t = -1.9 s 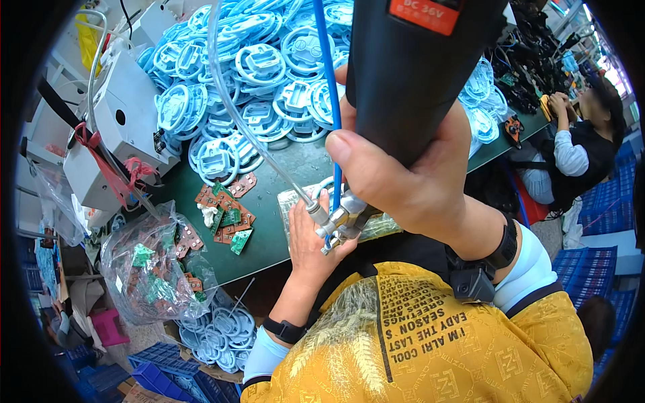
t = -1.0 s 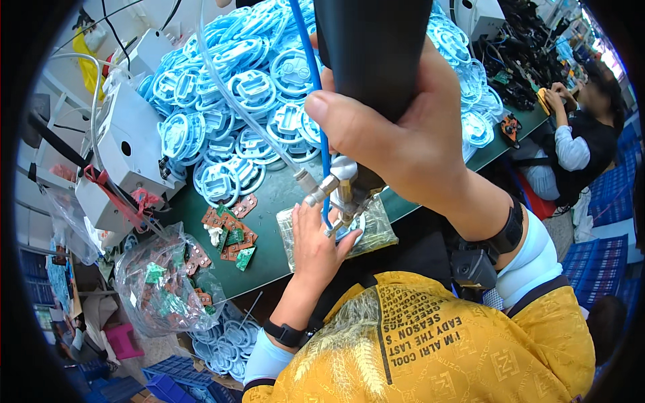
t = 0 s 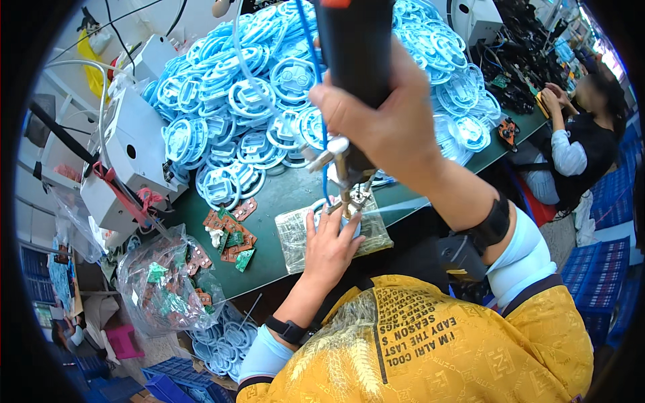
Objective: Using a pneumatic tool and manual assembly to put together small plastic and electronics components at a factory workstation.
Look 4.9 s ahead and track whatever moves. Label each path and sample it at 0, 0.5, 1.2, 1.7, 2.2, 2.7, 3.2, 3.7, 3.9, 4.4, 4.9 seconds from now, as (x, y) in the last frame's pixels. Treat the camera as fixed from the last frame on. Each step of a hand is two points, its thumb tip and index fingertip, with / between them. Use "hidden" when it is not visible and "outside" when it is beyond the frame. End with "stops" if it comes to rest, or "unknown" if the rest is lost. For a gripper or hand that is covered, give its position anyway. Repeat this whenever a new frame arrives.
black electric screwdriver: (359, 76) (344, 62) (378, 105) (403, 105) (360, 48) (356, 44) (345, 48) (339, 30) stops
light blue plastic wheel with antenna: (334, 218) (336, 226) (339, 229) (338, 228) (333, 226) (317, 229) (306, 231) (311, 233) (313, 241) (317, 275) (312, 265)
left hand: (358, 239)/(358, 216) (346, 235)/(335, 217) (341, 243)/(334, 232) (341, 243)/(335, 228) (292, 226)/(282, 212) (312, 253)/(305, 213) (308, 256)/(294, 216) (322, 254)/(293, 224) (313, 266)/(296, 231) (310, 297)/(306, 261) (307, 288)/(303, 251)
right hand: (311, 101)/(331, 57) (266, 89)/(281, 34) (321, 137)/(319, 80) (330, 147)/(336, 101) (293, 65)/(308, 20) (321, 53)/(336, 24) (358, 85)/(378, 64) (318, 254)/(330, 243) (353, 202)/(357, 194) (317, 216)/(315, 196) (333, 213)/(331, 209)

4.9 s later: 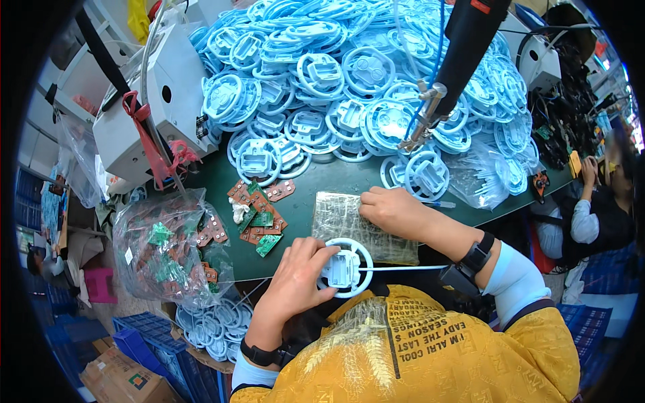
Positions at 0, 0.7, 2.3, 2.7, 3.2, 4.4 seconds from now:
left hand: (329, 289)/(336, 251) (340, 290)/(343, 251) stops
right hand: (372, 218)/(371, 213) (360, 222)/(358, 214) (356, 224)/(360, 221) (354, 224)/(358, 222) (362, 216)/(367, 211) (363, 222)/(360, 216)

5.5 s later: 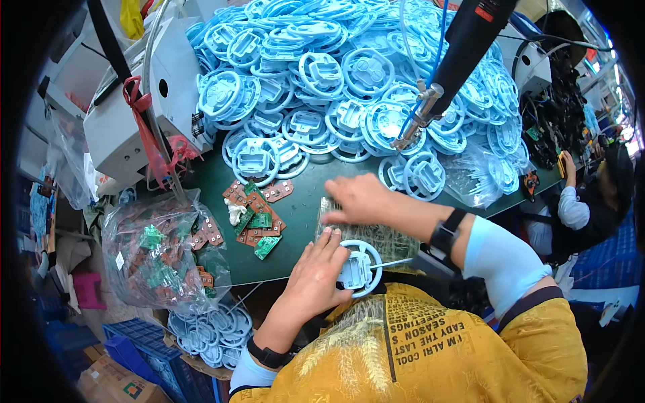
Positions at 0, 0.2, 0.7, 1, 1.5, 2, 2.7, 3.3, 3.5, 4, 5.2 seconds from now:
black electric screwdriver: (468, 45) (468, 45) (467, 59) (472, 49) (542, 53) (535, 119) (590, 188) (551, 180) (543, 177) (461, 121) (479, 139)
light blue plastic wheel with antenna: (355, 268) (354, 266) (365, 238) (365, 238) (365, 238) (365, 238) (356, 237) (353, 238) (355, 235) (442, 274) (362, 258)
left hand: (347, 289)/(346, 254) (346, 288)/(346, 251) (346, 245)/(342, 198) (370, 134)/(357, 72) (521, 48)/outside (367, 215)/(361, 188) (354, 262)/(346, 218) (363, 265)/(351, 225) (360, 265)/(347, 218) (436, 42)/outside (353, 263)/(348, 239)
right hand: (337, 206)/(343, 189) (365, 183)/(366, 168) (430, 75)/(434, 44) (413, 47)/(430, 26) (435, 71)/(456, 42) (474, 53)/(468, 45) (524, 113)/(526, 105) (453, 167)/(456, 116) (437, 178)/(451, 118) (390, 196)/(418, 126) (413, 195)/(432, 136)

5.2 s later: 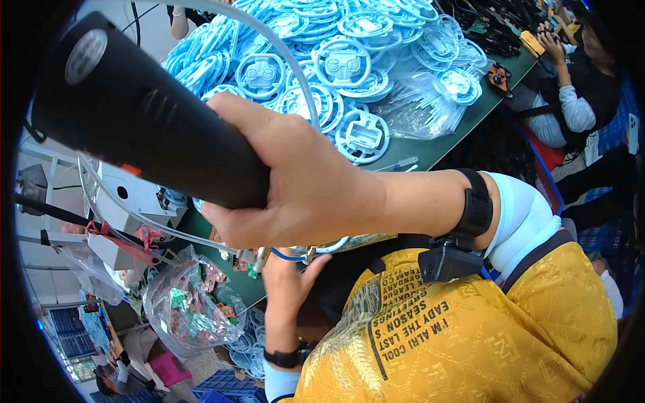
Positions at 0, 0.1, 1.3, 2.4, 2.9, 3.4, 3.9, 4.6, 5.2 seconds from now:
black electric screwdriver: (186, 151) (194, 140) (189, 129) (259, 116) (260, 132) (245, 123) (176, 159) (209, 149) (196, 119)
light blue plastic wheel with antenna: (328, 242) (327, 242) (324, 251) (327, 223) (330, 226) (323, 228) (308, 265) (308, 265) (323, 230)
left hand: (322, 249)/(302, 231) (334, 246)/(315, 230) (207, 122)/(72, 75) (337, 244)/(309, 217) (333, 238)/(314, 220) (323, 240)/(287, 219) (162, 125)/(85, 115) (174, 344)/(121, 313) (327, 240)/(306, 220)
right hand: (219, 207)/(208, 151) (216, 205)/(207, 148) (228, 200)/(223, 143) (221, 171)/(216, 117) (226, 182)/(223, 119) (224, 184)/(228, 128) (200, 239)/(193, 154) (217, 220)/(209, 148) (213, 203)/(190, 124)

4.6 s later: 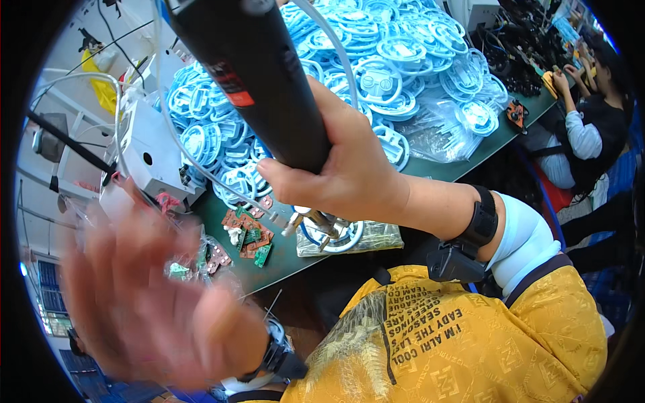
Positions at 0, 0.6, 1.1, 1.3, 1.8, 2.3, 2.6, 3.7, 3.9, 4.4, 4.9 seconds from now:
black electric screwdriver: (277, 111) (270, 87) (336, 31) (313, 29) stops
light blue plastic wheel with antenna: (335, 232) (337, 228) (274, 208) (260, 204) (367, 135) (443, 147) (474, 164) (483, 156) (487, 162) (491, 172) (488, 165)
left hand: (203, 254)/(157, 217) (339, 238)/(323, 215) (282, 230)/(251, 202) (272, 223)/(238, 196) (356, 149)/(357, 106) (433, 169)/(449, 131) (474, 181)/(462, 118) (482, 135)/(476, 124) (497, 150)/(488, 132) (508, 169)/(495, 146) (505, 160)/(489, 141)
right hand: (266, 171)/(275, 112) (266, 157)/(264, 90) (313, 55)/(324, 32) (367, 49)/(365, 23) (439, 158)/(437, 149) (473, 169)/(462, 176) (490, 181)/(484, 188) (507, 185)/(504, 177) (500, 189)/(513, 187) (517, 190)/(507, 195) (511, 175)/(512, 182)

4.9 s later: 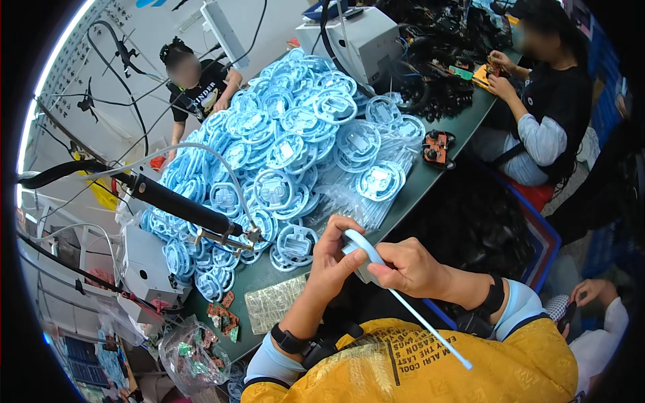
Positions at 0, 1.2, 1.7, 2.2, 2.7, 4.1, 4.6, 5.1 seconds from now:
light blue plastic wheel with antenna: (364, 254) (257, 309) (257, 309) (257, 309) (257, 309) hidden hidden hidden
left hand: (365, 254)/(359, 230) (234, 287)/(213, 271) unknown
right hand: (369, 271)/(383, 270) (397, 241)/(396, 230) unknown

